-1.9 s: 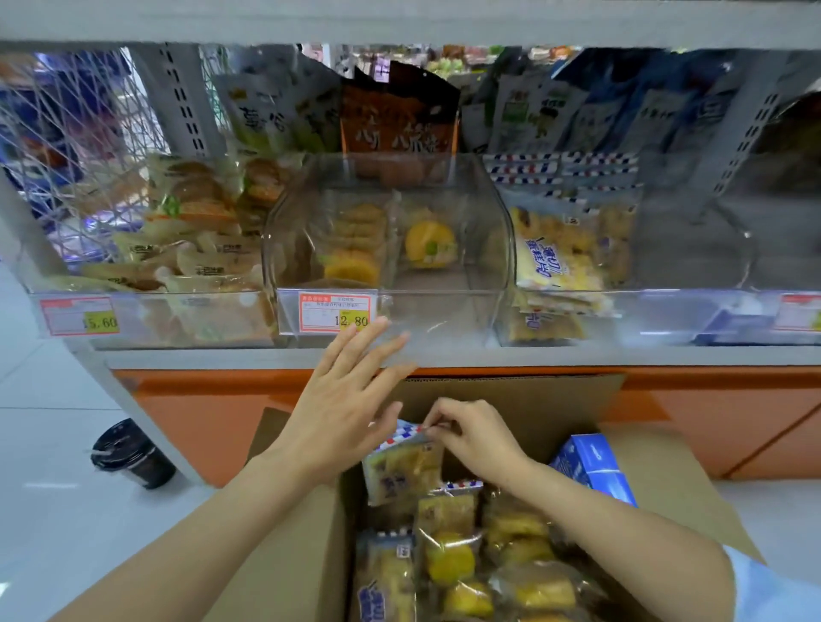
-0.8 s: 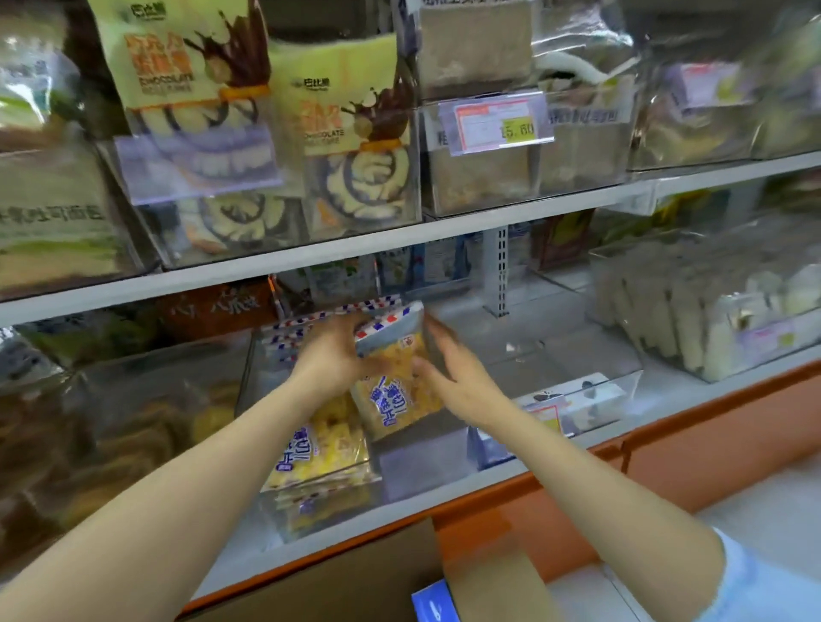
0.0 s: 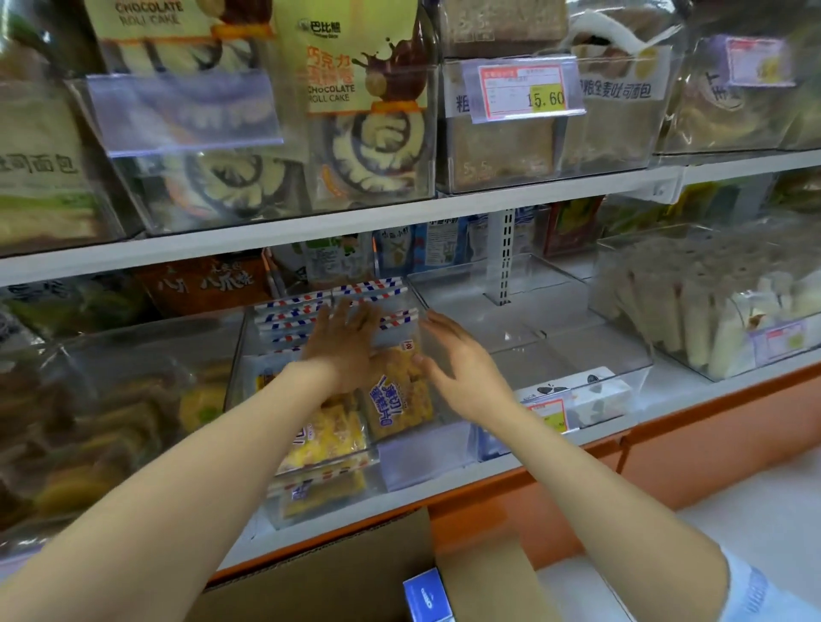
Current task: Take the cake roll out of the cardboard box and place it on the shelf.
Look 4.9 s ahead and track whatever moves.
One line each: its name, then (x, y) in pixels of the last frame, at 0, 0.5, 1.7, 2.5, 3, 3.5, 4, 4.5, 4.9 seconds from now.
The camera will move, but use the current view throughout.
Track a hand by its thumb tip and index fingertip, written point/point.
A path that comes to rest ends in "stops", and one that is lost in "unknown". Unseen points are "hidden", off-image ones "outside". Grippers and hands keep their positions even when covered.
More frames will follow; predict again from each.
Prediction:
left hand: (392, 343)/(379, 301) (150, 613)/(168, 591) outside outside outside outside outside outside outside
right hand: (415, 353)/(419, 314) (227, 599)/(221, 605) outside outside outside outside outside outside outside

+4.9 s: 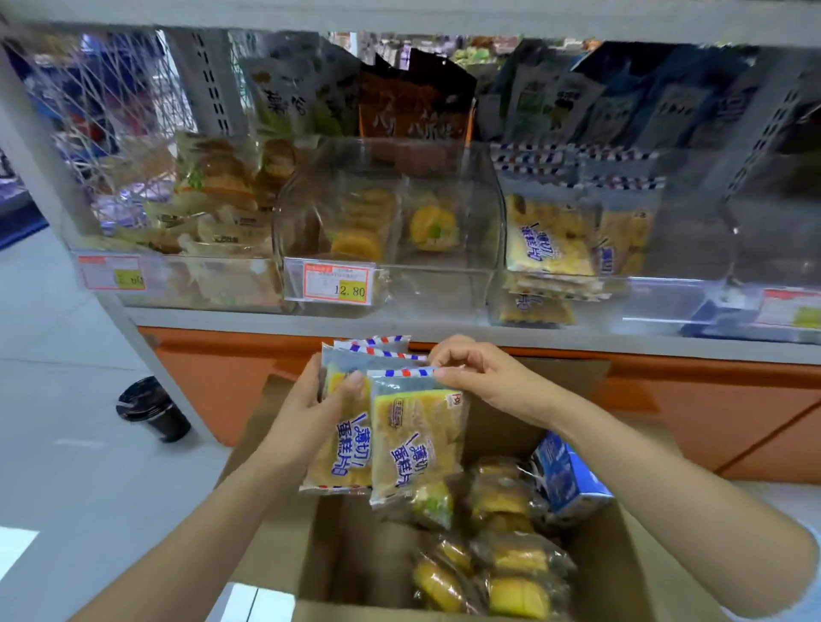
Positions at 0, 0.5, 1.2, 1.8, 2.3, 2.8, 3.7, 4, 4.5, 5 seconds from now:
yellow sliced cake packet with striped edges: (344, 423) (434, 396) (627, 184) hidden hidden hidden hidden hidden hidden hidden
yellow sliced cake packet with striped edges: (376, 359) (467, 342) hidden hidden hidden hidden hidden hidden hidden hidden
yellow sliced cake packet with striped edges: (417, 433) (488, 391) (676, 163) (647, 245) stops
blue and white Oreo box: (554, 458) (554, 458) (554, 458) (554, 458) (554, 458) (564, 442) (775, 334) outside outside outside
left hand: (362, 373)/(356, 356) (499, 364)/(459, 320) (684, 130)/(642, 109) (659, 208)/(631, 161) (626, 271)/(616, 243) (540, 335)/(560, 277) (764, 346)/(767, 318) outside (732, 311)/(769, 226) (691, 326)/(731, 255)
right hand: (430, 370)/(430, 379) (493, 308)/(492, 319) (755, 153)/(754, 136) (656, 246)/(695, 170) (675, 255)/(677, 227) (554, 436)/(586, 420) outside outside outside/(816, 198) (807, 274)/(776, 240)

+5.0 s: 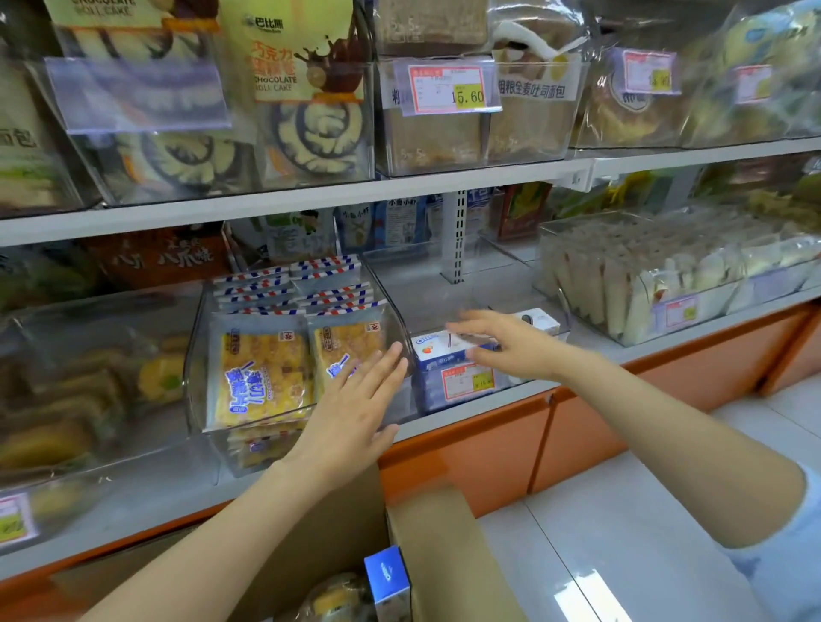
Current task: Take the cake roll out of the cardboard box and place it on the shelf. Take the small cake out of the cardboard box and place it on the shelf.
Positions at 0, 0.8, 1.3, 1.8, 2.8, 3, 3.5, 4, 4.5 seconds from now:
blue and white Oreo box: (485, 350) (479, 367) stops
blue and white Oreo box: (389, 583) (379, 591) (374, 511) (446, 325) (474, 313) stops
small yellow cake in clear wrapper: hidden (317, 614) (317, 614) (317, 614) (317, 614) outside outside outside outside
small yellow cake in clear wrapper: hidden hidden hidden hidden hidden hidden hidden (330, 604) (303, 603)
left hand: (399, 421)/(405, 354) (273, 526)/(281, 450) (365, 482)/(365, 423) (400, 378)/(389, 327) (221, 610)/(212, 531) (213, 602)/(200, 528) outside/(272, 581) outside outside
right hand: (466, 350)/(443, 325) (365, 585)/(361, 543) (378, 463)/(366, 402) (457, 344)/(447, 288) (314, 583)/(302, 548) outside/(313, 606) (298, 608)/(296, 604) (338, 620)/(335, 572) (317, 588)/(320, 579)

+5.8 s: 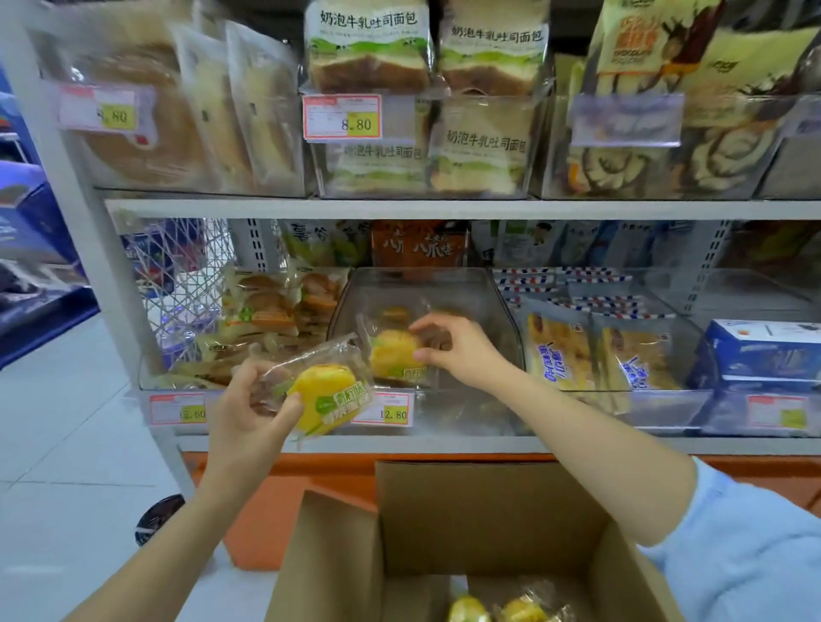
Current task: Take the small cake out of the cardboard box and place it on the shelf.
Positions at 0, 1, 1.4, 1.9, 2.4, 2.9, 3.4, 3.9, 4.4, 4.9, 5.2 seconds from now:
small yellow cake in clear wrapper: (321, 391) (391, 358) (391, 358) (391, 358) (387, 349) (455, 337) (460, 366) stops
small yellow cake in clear wrapper: (395, 353) (469, 319) (467, 310) (455, 323) stops
small yellow cake in clear wrapper: (528, 614) (528, 614) (528, 614) (528, 614) (528, 614) (528, 614) (528, 614) (528, 614) (521, 615) (509, 574) (489, 593)
left hand: (305, 392)/(292, 382) (462, 298)/(457, 284) (450, 301)/(445, 296) (457, 330)/(446, 326) (418, 336)/(402, 330) (471, 359)/(467, 308) (460, 362)/(468, 328) (479, 461)/(488, 448) (414, 549)/(409, 487) (442, 556)/(433, 508) (491, 584)/(477, 550)
right hand: (413, 355)/(408, 332) (489, 296)/(488, 269) (485, 319)/(504, 276) (487, 321)/(487, 297) (488, 321)/(481, 308) (511, 318)/(505, 300) (505, 324)/(495, 302) (521, 427)/(509, 434) (522, 604)/(512, 568) (520, 559)/(525, 564) (492, 556)/(491, 562)

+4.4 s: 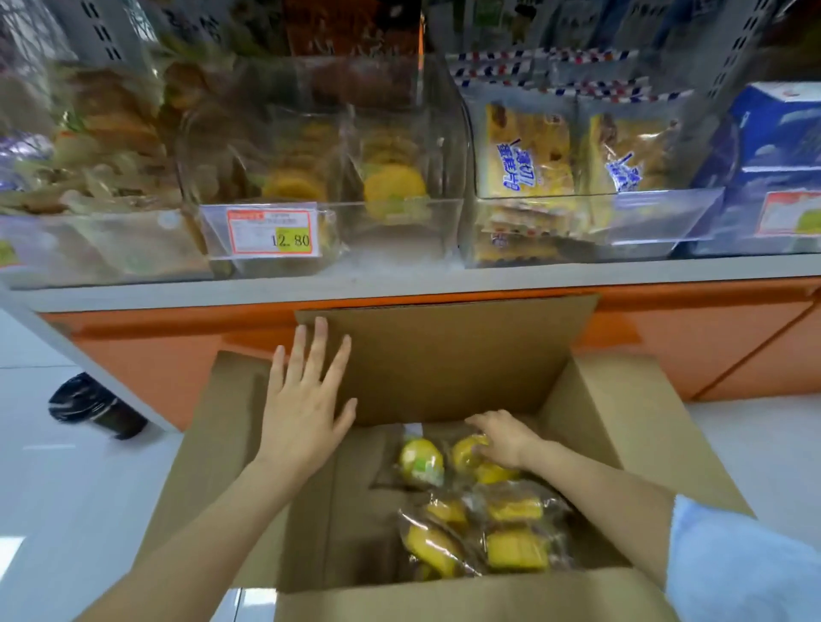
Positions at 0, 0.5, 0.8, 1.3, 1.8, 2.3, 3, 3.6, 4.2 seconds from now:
small yellow cake in clear wrapper: (471, 453) (457, 418) (431, 437) (399, 430) (356, 368) (222, 152) (331, 82) (397, 191) (389, 196)
small yellow cake in clear wrapper: (495, 472) (495, 472) (495, 472) (488, 469) (466, 397) (416, 84) (389, 195) stops
left hand: (351, 402)/(343, 340) (379, 406)/(371, 360) (433, 428)/(421, 398) (395, 429)/(386, 409) (347, 361)/(331, 335) (198, 146)/(145, 80) (314, 84)/(285, 38) (336, 114)/(367, 131) (347, 172)/(351, 165)
right hand: (473, 443)/(465, 413) (470, 404)/(475, 409) (437, 403)/(437, 409) (491, 461)/(494, 436) (476, 397)/(472, 369) (435, 87)/(441, 59) (432, 89)/(422, 77) (424, 145)/(405, 131) (409, 143)/(395, 123)

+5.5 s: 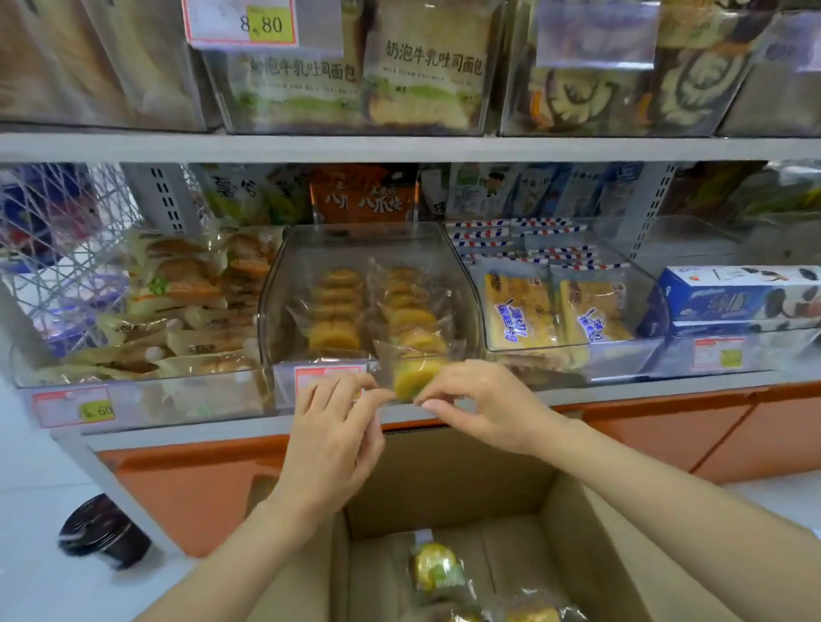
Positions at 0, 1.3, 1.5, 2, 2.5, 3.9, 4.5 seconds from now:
small yellow cake in clear wrapper: (436, 567) (444, 552) (429, 548) (416, 547) (390, 530) (259, 291) (335, 254)
small yellow cake in clear wrapper: (532, 613) (532, 613) (531, 619) (508, 575) (446, 522) (328, 241) hidden
left hand: (374, 410)/(385, 394) (445, 541)/(430, 506) (429, 537)/(414, 512) (420, 539)/(400, 514) (390, 518)/(366, 495) (237, 269)/(230, 267) (272, 276)/(276, 266)
right hand: (423, 403)/(414, 398) (454, 553)/(447, 514) (540, 601)/(507, 576) (508, 573)/(496, 557) (468, 537)/(438, 499) (335, 220)/(367, 195) (337, 265)/(335, 228)

